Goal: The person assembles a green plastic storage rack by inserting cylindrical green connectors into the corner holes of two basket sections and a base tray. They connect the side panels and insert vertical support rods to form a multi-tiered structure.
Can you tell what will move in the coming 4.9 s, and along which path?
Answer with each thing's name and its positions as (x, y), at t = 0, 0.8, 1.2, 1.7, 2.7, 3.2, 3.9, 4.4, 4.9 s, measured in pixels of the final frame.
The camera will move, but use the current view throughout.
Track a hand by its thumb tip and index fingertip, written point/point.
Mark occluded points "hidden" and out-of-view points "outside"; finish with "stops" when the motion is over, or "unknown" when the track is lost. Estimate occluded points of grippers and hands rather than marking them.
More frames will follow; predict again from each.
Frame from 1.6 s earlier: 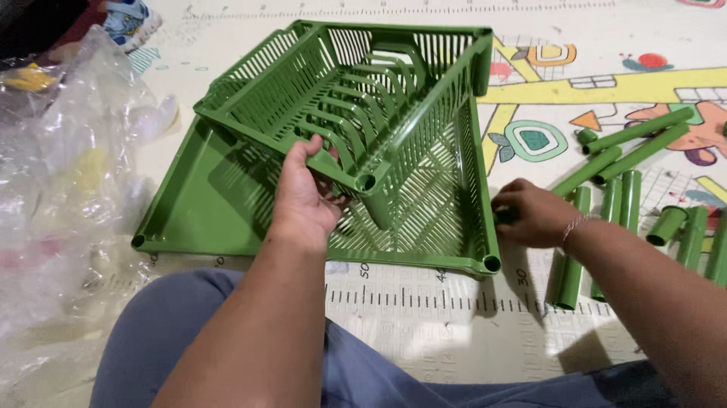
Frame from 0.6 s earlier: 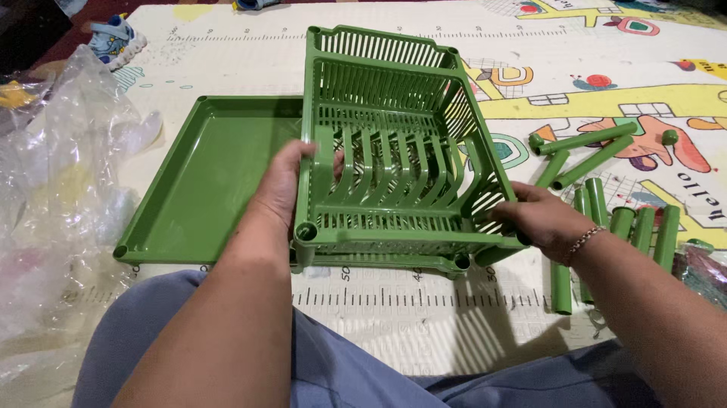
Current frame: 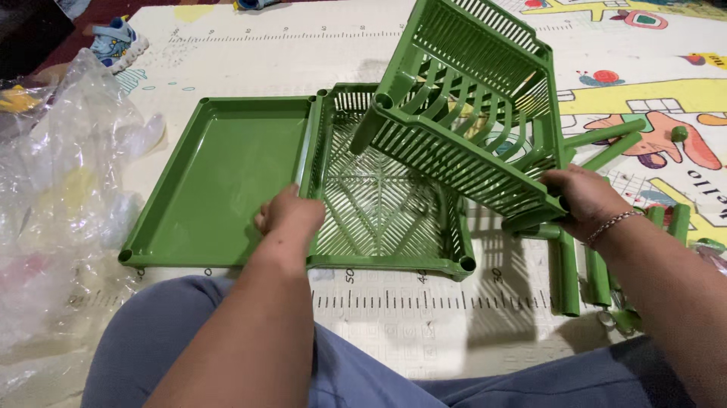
green slotted dish rack basket: (471, 113) (450, 124) (444, 118) (433, 104) (426, 97) (398, 115) (403, 94) (409, 91) (410, 85)
long green tube: (569, 266) (569, 266) (569, 266) (581, 258) (592, 162) (523, 167) (523, 181) (537, 181) (519, 181)
short green connector tube: hidden (573, 209) (491, 276) stops
left hand: (314, 208)/(292, 187) (345, 148)/(351, 158) (325, 147)/(348, 161) (318, 146)/(348, 162) (278, 137)/(325, 151) (455, 100)/(445, 153) (480, 144)/(409, 127) (485, 114)/(450, 135) (479, 101)/(438, 106)
right hand: (544, 178)/(542, 177) (554, 160)/(541, 178) (545, 257)/(550, 262) (568, 258)/(586, 254) (554, 130)/(553, 143) (473, 155)/(477, 153) (478, 166)/(482, 163) (563, 155)/(536, 177) (547, 185)/(530, 193)

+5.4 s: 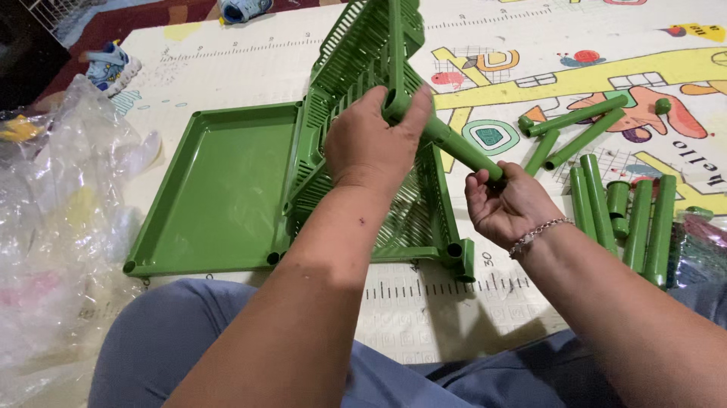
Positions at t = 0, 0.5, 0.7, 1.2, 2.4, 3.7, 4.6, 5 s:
green slotted dish rack basket: (358, 85) (352, 88) (359, 98) (365, 91) (347, 72) (362, 68) (374, 127) (371, 151)
shallow green mesh basket: (403, 210) (403, 210) (403, 210) (403, 210) (403, 210) (276, 168) (197, 189) (197, 189)
long green tube: (468, 155) (470, 166) (458, 171) (458, 168) (437, 144) (501, 39) (335, 62) (294, 70)
short green connector tube: (466, 261) (466, 261) (466, 261) (466, 261) (466, 261) (466, 261) (453, 269) (477, 271)
left hand: (432, 98)/(400, 115) (425, 105)/(395, 112) (435, 121)/(406, 128) (441, 128)/(407, 137) (382, 84)/(379, 108) outside/(323, 25) (266, 136)/(289, 142) (253, 159)/(270, 163)
right hand: (503, 164)/(487, 173) (455, 180)/(492, 166) (436, 181)/(452, 177) (435, 181)/(445, 187) (415, 158)/(418, 147) (377, 190)/(392, 185) (454, 246)/(452, 240) (521, 202)/(507, 189)

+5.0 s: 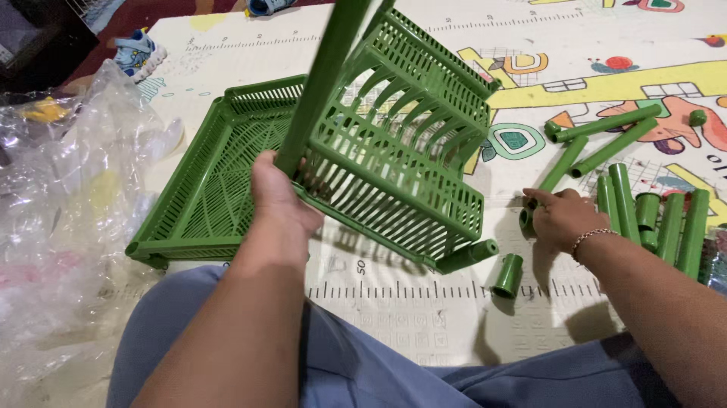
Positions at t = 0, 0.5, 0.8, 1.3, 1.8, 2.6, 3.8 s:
green slotted dish rack basket: (398, 147) (403, 170) (396, 149) (371, 136) (372, 136) (367, 131) (384, 120)
long green tube: (326, 62) (298, 73) (320, 70) (328, 82) (336, 81) (351, 81) (401, 72)
long green tube: (558, 171) (601, 137) (612, 128) (559, 153) (528, 165) (511, 173) (561, 137)
left hand: (279, 151)/(296, 156) (278, 157)/(291, 168) (278, 160)/(297, 165) (275, 168)/(297, 160) (277, 169)/(299, 161) (277, 164)/(299, 159) (318, 162)/(340, 156)
right hand: (543, 206)/(528, 193) (610, 127)/(625, 128) (692, 82)/(679, 83) (606, 94)/(619, 103) (553, 117)/(574, 119) (535, 124)/(537, 148) (444, 175)/(426, 219)

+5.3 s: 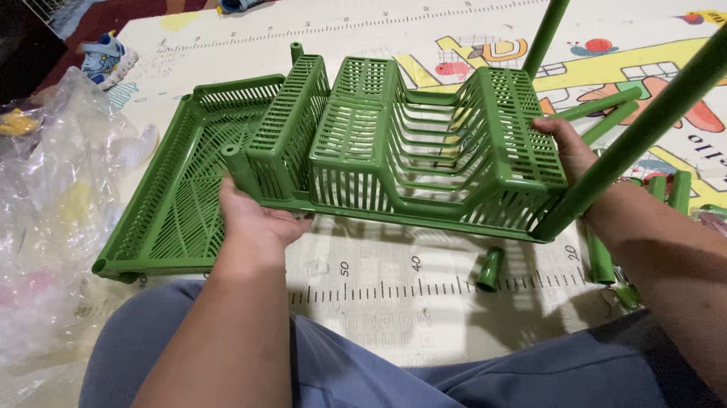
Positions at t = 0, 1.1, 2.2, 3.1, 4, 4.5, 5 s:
green slotted dish rack basket: (398, 147) (400, 140) (349, 110) (358, 138) (351, 134) (348, 130) (344, 132)
long green tube: (653, 119) (614, 146) (552, 67) (565, 17) (558, 15) (553, 41) (547, 48)
long green tube: (546, 34) (518, 51) (431, 6) (407, 12) stops
long green tube: (608, 122) (585, 135) (594, 170) (438, 137) (415, 129) (349, 165) (327, 187)
left hand: (233, 164)/(275, 151) (269, 163)/(293, 149) (260, 162)/(301, 149) (327, 206)/(355, 224) (322, 200)/(356, 218) (370, 242)/(350, 217) (370, 249)/(357, 229)
right hand: (536, 118)/(507, 130) (558, 172)/(586, 156) (650, 118)/(644, 125) (480, 14)/(480, 75) (455, 3)/(462, 66) (388, 67)/(390, 108) (370, 105)/(393, 137)

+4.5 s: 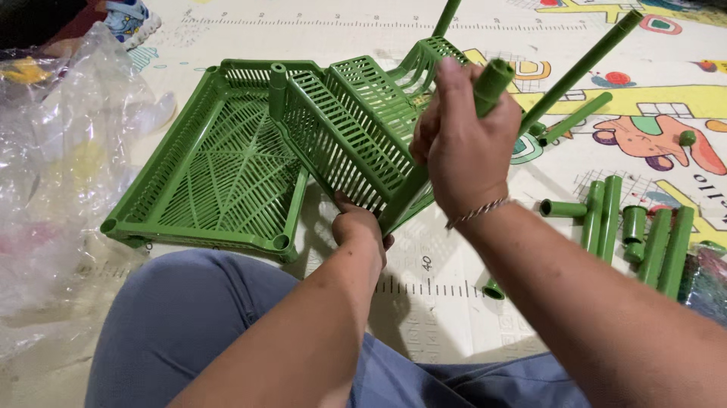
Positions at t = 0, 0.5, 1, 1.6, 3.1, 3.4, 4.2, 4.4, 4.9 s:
green slotted dish rack basket: (369, 125) (365, 126) (372, 128) (411, 145) (406, 130) (407, 127) (412, 124) (416, 129) (417, 133)
long green tube: (582, 68) (575, 74) (572, 78) (552, 34) hidden hidden (484, 22) (499, 13) (509, 5)
long green tube: (448, 16) (443, 17) (443, 22) (406, 8) hidden hidden (359, 9) (367, 1) outside
long green tube: (449, 136) (436, 152) (447, 140) (548, 92) (580, 162) (571, 157) (581, 135) (581, 143) (596, 140)
long green tube: (576, 118) (576, 118) (576, 118) (576, 118) (587, 119) (583, 118) (575, 160) (570, 175) (569, 186)
left hand: (375, 237)/(358, 210) (374, 244)/(363, 223) (378, 243)/(363, 221) (277, 176)/(328, 154) (314, 172)/(337, 164) (322, 172)/(340, 166) (325, 165)/(350, 148) (329, 163)/(354, 149) (344, 170)/(364, 163)
right hand: (449, 61)/(442, 102) (423, 96)/(440, 131) (420, 116)/(425, 141) (494, 124)/(491, 152) (532, 172)/(550, 145) (529, 162)/(546, 141) (541, 180)/(547, 175) (553, 189)/(553, 172) (550, 159)/(565, 160)

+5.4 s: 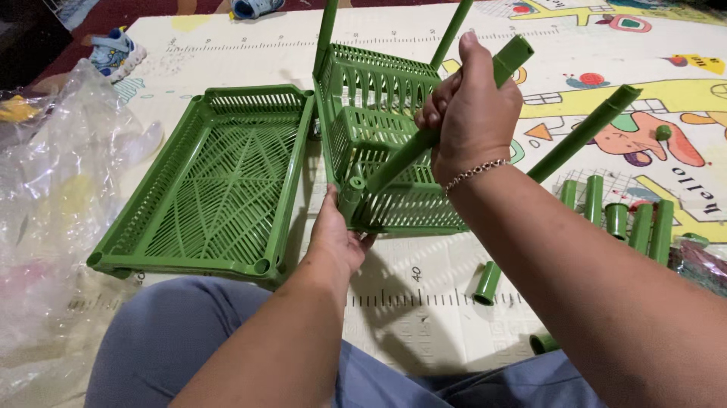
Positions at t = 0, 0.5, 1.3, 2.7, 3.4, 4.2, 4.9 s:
green slotted dish rack basket: (381, 136) (378, 134) (362, 129) (360, 132) (412, 118) (484, 58) (516, 50)
long green tube: (452, 32) (447, 27) (444, 16) (437, 26) (494, 31) (427, 29) (366, 27)
long green tube: (327, 28) (322, 32) (315, 33) (314, 35) (362, 1) hidden hidden
long green tube: (577, 138) (576, 133) (566, 143) (565, 142) (605, 161) (580, 149) (625, 109)
long green tube: (449, 119) (427, 115) (375, 123) (366, 128) (485, 79) (439, 122) (400, 158)
left hand: (332, 187)/(357, 192) (334, 193)/(351, 193) (333, 195)/(350, 199) (334, 200)/(354, 204) (370, 155)/(391, 155) (297, 180)/(340, 202) (304, 180)/(284, 175)
right hand: (472, 36)/(468, 82) (449, 40)/(450, 81) (363, 54)/(366, 89) (346, 82)/(360, 111) (413, 227)/(455, 136) (453, 111)/(547, 42) (556, 25)/(505, 50)

